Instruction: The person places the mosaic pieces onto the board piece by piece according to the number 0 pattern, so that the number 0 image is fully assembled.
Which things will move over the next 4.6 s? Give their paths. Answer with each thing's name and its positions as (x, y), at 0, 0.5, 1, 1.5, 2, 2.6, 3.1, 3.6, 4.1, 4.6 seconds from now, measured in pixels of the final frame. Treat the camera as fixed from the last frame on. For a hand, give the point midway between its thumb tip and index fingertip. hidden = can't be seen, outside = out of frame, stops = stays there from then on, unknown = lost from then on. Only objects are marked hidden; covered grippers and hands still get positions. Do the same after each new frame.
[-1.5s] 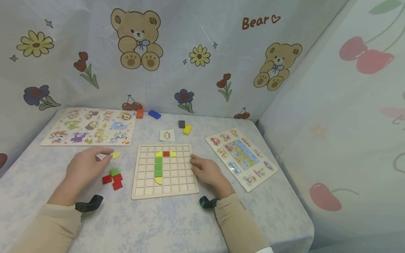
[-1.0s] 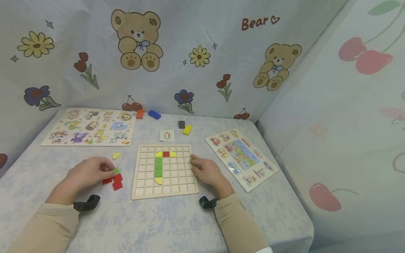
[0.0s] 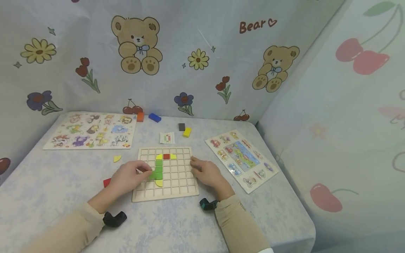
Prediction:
green square tile: (151, 176) (167, 183) stops
red square tile: (107, 183) (107, 183) (107, 183) (107, 183) (107, 183) (114, 174) (151, 164) (173, 162) stops
left hand: (154, 173) (169, 182) (168, 182) (121, 166) (110, 183) (117, 176) (153, 166) (174, 165) (176, 166) (163, 160)

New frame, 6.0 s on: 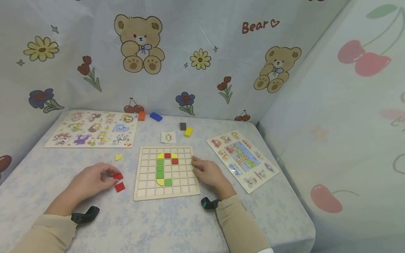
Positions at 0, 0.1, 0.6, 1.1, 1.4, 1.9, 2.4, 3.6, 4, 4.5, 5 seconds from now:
red square tile: (118, 176) (119, 176) (147, 171) (174, 170) (177, 170) stops
red square tile: (120, 187) (120, 187) (120, 187) (120, 187) (120, 187) (120, 187) (120, 187) (123, 181) (145, 183) (175, 178) (177, 175)
left hand: (120, 179) (121, 178) (148, 172) (176, 174) (178, 173) (175, 171) (134, 174) (123, 184) (145, 186) (176, 180) (179, 178)

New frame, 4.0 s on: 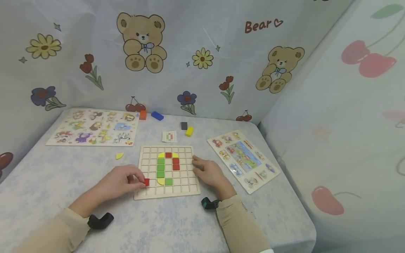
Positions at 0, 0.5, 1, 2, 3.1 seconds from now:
red square tile: (146, 182) (175, 177) (178, 174) stops
left hand: (146, 185) (177, 180) (180, 178) (118, 152) (125, 159)

